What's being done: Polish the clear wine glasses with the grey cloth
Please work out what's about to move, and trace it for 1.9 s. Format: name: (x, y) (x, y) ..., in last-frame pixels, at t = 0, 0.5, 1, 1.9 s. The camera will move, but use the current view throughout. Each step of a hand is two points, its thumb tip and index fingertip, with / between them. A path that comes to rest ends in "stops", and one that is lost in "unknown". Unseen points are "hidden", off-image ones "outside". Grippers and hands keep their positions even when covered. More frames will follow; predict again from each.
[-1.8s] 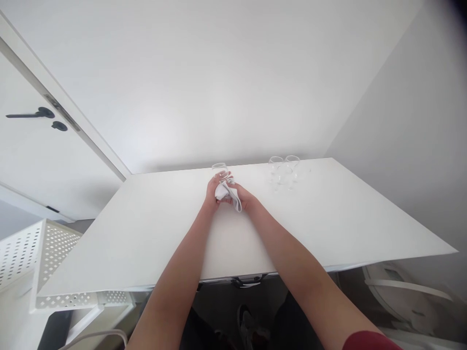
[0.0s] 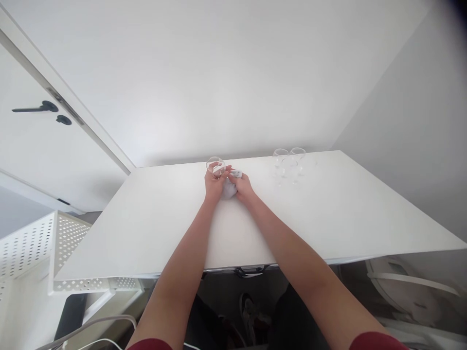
left hand: (232, 171)/(222, 165) (223, 168)/(215, 165) (217, 165)/(215, 166) (221, 168)/(211, 165)
right hand: (229, 174)/(230, 170) (221, 182)/(220, 175) (218, 185)/(222, 176) (236, 172)/(236, 181)

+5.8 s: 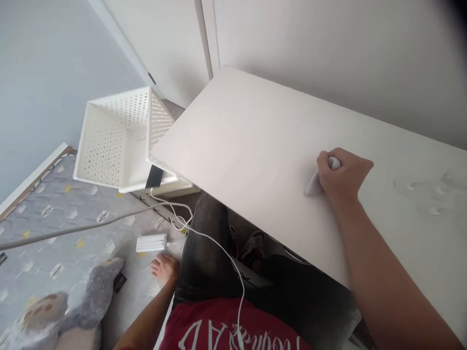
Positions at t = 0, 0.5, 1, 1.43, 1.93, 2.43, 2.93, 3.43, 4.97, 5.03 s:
grey cloth: (321, 177) (319, 173) (322, 171) (323, 190) (410, 283) (371, 279) (324, 229) (322, 230) (306, 215) (307, 216)
right hand: (327, 155)/(328, 168) (326, 152)/(327, 164) (324, 151)/(324, 162) (310, 165)/(308, 170) (405, 267)/(394, 269) (349, 243)/(344, 247) (300, 201)/(299, 207) stops

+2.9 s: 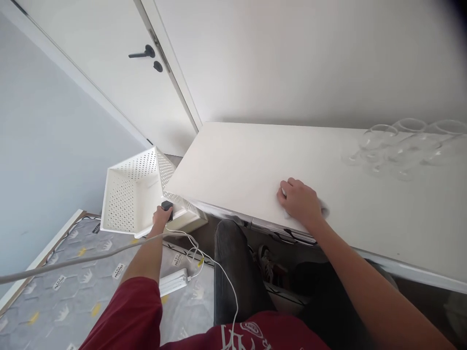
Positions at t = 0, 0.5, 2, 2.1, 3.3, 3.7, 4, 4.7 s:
grey cloth: (306, 205) (306, 206) (291, 200) (292, 200) (374, 218) (378, 216) stops
clear wine glass: (372, 143) (372, 143) (372, 143) (372, 143) (372, 143) (372, 143) (372, 143) (388, 139)
clear wine glass: (400, 139) (400, 139) (400, 139) (400, 139) (400, 139) (400, 139) (400, 139) (408, 133)
left hand: (172, 209)/(164, 210) (174, 206)/(165, 208) (224, 294)/(222, 307) (224, 294)/(222, 307) unknown
right hand: (282, 191)/(285, 197) (282, 191)/(285, 197) (283, 191)/(285, 196) (283, 191)/(285, 196) (375, 205)/(362, 198) (382, 201)/(371, 197) (378, 202)/(366, 198) (376, 200)/(366, 199)

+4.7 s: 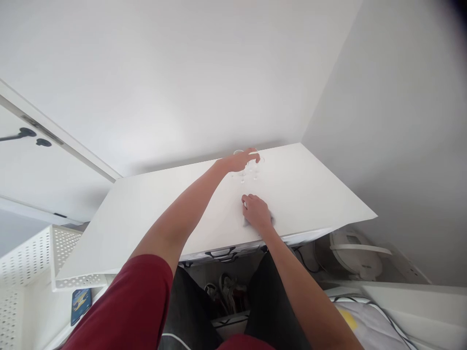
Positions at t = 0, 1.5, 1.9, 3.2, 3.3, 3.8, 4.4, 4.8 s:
grey cloth: (252, 214) (252, 215) (254, 215) (253, 214) (253, 214) (249, 216) (217, 181) (212, 172)
clear wine glass: (236, 164) (147, 198) (118, 212) (105, 220) (106, 220) (122, 221) (182, 179) (184, 178)
clear wine glass: (242, 159) (155, 189) (125, 201) (115, 203) stops
clear wine glass: (252, 163) (164, 192) (135, 206) (129, 203) stops
left hand: (244, 166)/(256, 166) (151, 195)/(156, 190) (123, 207)/(129, 200) (124, 221)/(111, 220) (119, 220)/(107, 221) (125, 220)/(120, 211) (181, 180)/(182, 171) (192, 181)/(190, 171)
right hand: (247, 204)/(244, 206) (248, 205)/(246, 206) (248, 205)/(247, 205) (248, 206)/(247, 206) (248, 206)/(247, 206) (245, 211)/(236, 201) (221, 173)/(227, 174) (212, 171)/(220, 175)

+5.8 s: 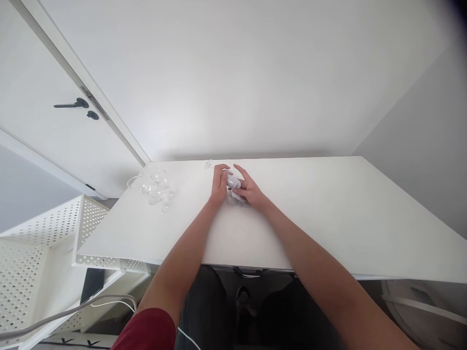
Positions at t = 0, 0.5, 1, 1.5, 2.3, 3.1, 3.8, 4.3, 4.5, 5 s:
grey cloth: (234, 186) (238, 185) (239, 188) (239, 186) (237, 184) (243, 180) (245, 182) (261, 179) (259, 181) (264, 174)
clear wine glass: (227, 176) (230, 176) (230, 177) (230, 177) (230, 177) (235, 174) (237, 177) (258, 169) (252, 176) (241, 169)
left hand: (225, 171)/(230, 169) (228, 173)/(234, 172) (230, 173)/(237, 173) (227, 173)/(235, 172) (230, 173)/(235, 172) (235, 175)/(237, 168) (236, 174)/(236, 168) (236, 175)/(237, 171) (224, 166)/(233, 171) (240, 178)/(244, 175)
right hand: (234, 190)/(235, 165) (238, 186)/(244, 162) (241, 188)/(239, 165) (241, 188)/(239, 165) (239, 192)/(234, 168) (246, 186)/(246, 162) (243, 185)/(241, 169) (268, 166)/(272, 163) (265, 165)/(266, 165) (273, 164)/(271, 157)

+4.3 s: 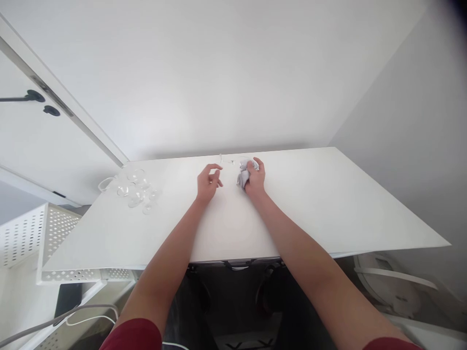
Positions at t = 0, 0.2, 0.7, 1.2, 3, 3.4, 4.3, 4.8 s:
grey cloth: (245, 174) (243, 176) (247, 168) (233, 168) (226, 188) (225, 188) (239, 165) (229, 169)
clear wine glass: (242, 164) (236, 171) (224, 165) (229, 165) (215, 168) (217, 167) (213, 168) (210, 167)
left hand: (219, 171)/(220, 167) (207, 162)/(217, 167) (223, 174)/(228, 170) (224, 173)/(224, 177) (208, 165)/(218, 161) (210, 165)/(218, 160) (205, 163)/(218, 162) (203, 167)/(212, 160)
right hand: (250, 160)/(255, 158) (247, 159)/(249, 159) (255, 159)/(254, 151) (236, 165)/(230, 155) (220, 175)/(221, 182) (224, 170)/(221, 178) (246, 170)/(248, 160) (241, 167)/(239, 162)

